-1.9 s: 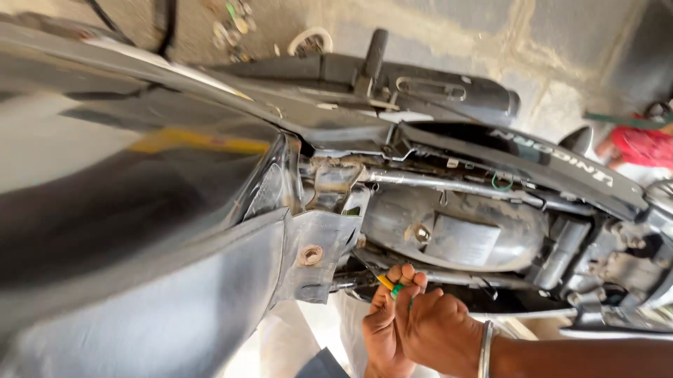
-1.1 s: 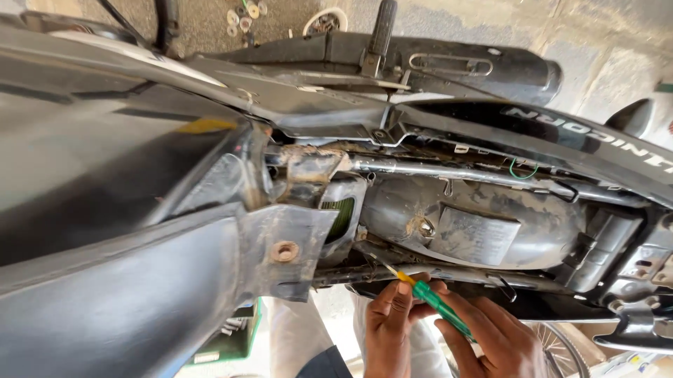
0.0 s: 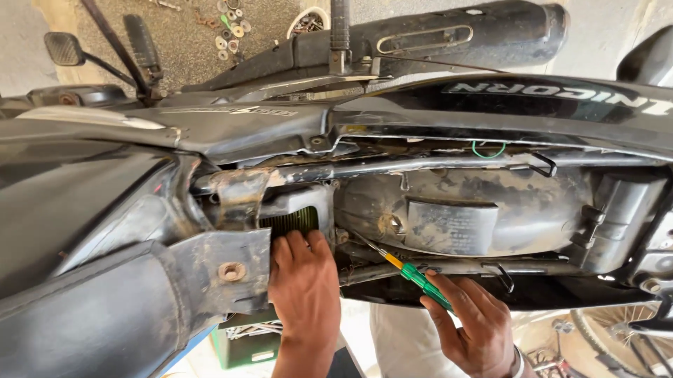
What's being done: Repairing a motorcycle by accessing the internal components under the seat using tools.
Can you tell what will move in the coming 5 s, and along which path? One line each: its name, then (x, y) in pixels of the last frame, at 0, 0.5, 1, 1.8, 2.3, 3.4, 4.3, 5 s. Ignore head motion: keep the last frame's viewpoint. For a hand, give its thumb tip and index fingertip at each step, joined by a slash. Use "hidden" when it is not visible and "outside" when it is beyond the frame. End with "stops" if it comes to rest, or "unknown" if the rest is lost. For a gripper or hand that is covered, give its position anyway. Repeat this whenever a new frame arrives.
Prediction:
green and yellow screwdriver: (408, 271) (410, 265) (400, 243) (401, 240) (379, 238) hidden (289, 349) (266, 253)
left hand: (312, 250)/(311, 252) (311, 244)/(311, 248) (330, 236)/(313, 234) (363, 244)/(309, 223) (355, 243)/(315, 219) (312, 299)/(280, 307) unknown
right hand: (426, 297)/(433, 266) (431, 293)/(436, 265) (419, 276)/(429, 242) (420, 271)/(428, 238) (400, 267)/(408, 230) (298, 249)/(279, 225) (328, 335)/(317, 304) (281, 268)/(269, 241)

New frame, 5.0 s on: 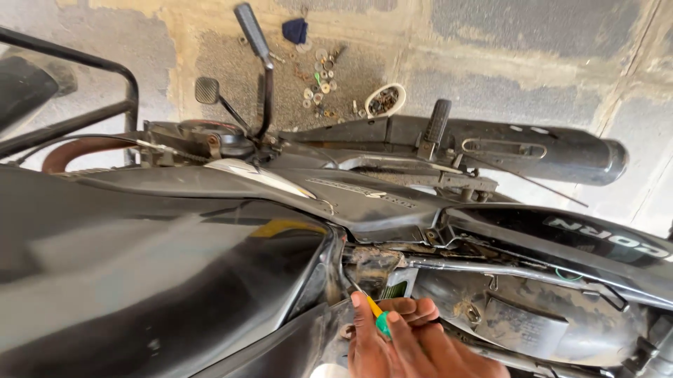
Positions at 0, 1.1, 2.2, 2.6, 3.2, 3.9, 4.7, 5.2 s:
green and yellow screwdriver: (382, 320) (362, 315) (348, 324) hidden hidden (368, 357) (375, 358) (380, 358)
left hand: (350, 296)/(404, 308) (345, 314)/(370, 309) outside/(332, 359) (343, 337)/(355, 310) (338, 359)/(335, 362) (354, 316)/(340, 324) (358, 314)/(351, 315) (359, 317)/(340, 311)
right hand: (400, 338)/(400, 317) (363, 343)/(371, 327) (364, 362)/(372, 343) (377, 372)/(370, 361) (374, 377)/outside outside/(372, 376) (370, 361)/(371, 370) outside

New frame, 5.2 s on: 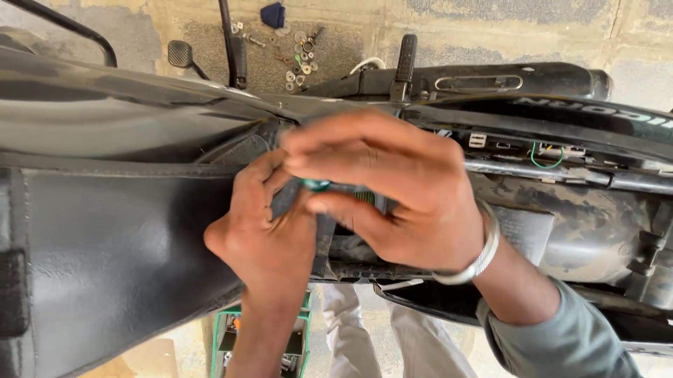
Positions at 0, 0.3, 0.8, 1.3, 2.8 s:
green and yellow screwdriver: (314, 184) (316, 180) (320, 174) hidden (283, 129)
left hand: (307, 178)/(276, 152) (303, 172)/(280, 152) (302, 176)/(297, 146) (313, 168)/(284, 60) (285, 175)/(292, 91)
right hand: (313, 216)/(282, 163) (315, 205)/(304, 188) (336, 190)/(305, 142) (355, 170)/(292, 131) (294, 189)/(288, 135)

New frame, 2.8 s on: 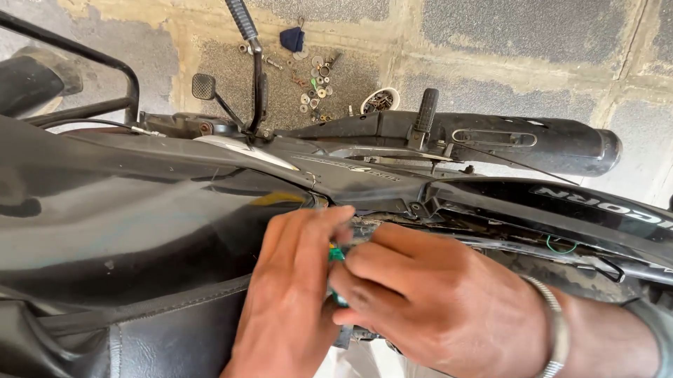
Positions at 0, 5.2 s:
green and yellow screwdriver: (335, 255) (350, 293)
left hand: (329, 281)/(342, 214) (340, 311)/(365, 282)
right hand: (353, 335)/(348, 283) (372, 336)/(361, 323)

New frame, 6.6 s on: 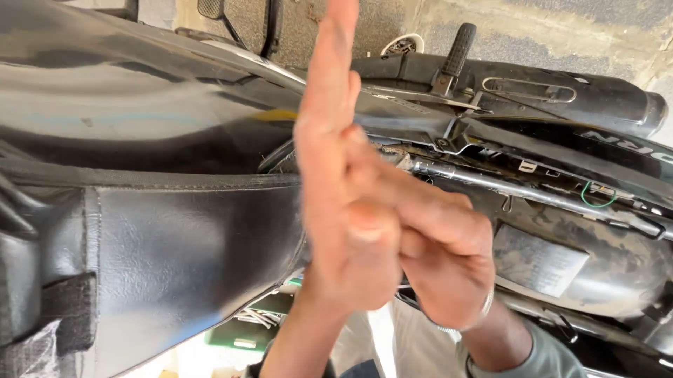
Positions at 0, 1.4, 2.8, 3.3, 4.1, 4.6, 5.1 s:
green and yellow screwdriver: hidden (379, 340) (343, 299) (345, 296) (349, 291) (351, 284) hidden
left hand: (360, 208)/(323, 36) outside/(328, 358) unknown
right hand: (400, 221)/(366, 176) (378, 348)/(361, 363) (355, 327)/(367, 318) (322, 338)/(328, 328) (357, 295)/(345, 303) (359, 277)/(350, 293) (348, 263)/(347, 280)

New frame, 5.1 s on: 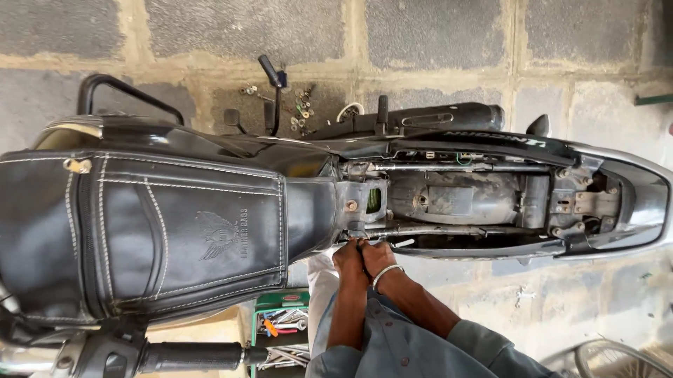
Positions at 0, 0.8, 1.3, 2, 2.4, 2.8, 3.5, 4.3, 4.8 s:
left hand: (353, 236)/(359, 242) (349, 242)/(359, 239) (352, 236)/(362, 237) (352, 231)/(361, 240) (347, 233)/(360, 241) (347, 236)/(357, 242) (350, 233)/(363, 237) (352, 232)/(366, 233) (365, 238)/(373, 231)
right hand: (359, 243)/(362, 256) (351, 250)/(357, 250) (354, 259)/(357, 252) (360, 237)/(362, 239) (353, 255)/(349, 256) (353, 272)/(355, 254) (356, 240)/(350, 244) (362, 239)/(362, 244) (348, 247)/(353, 248)

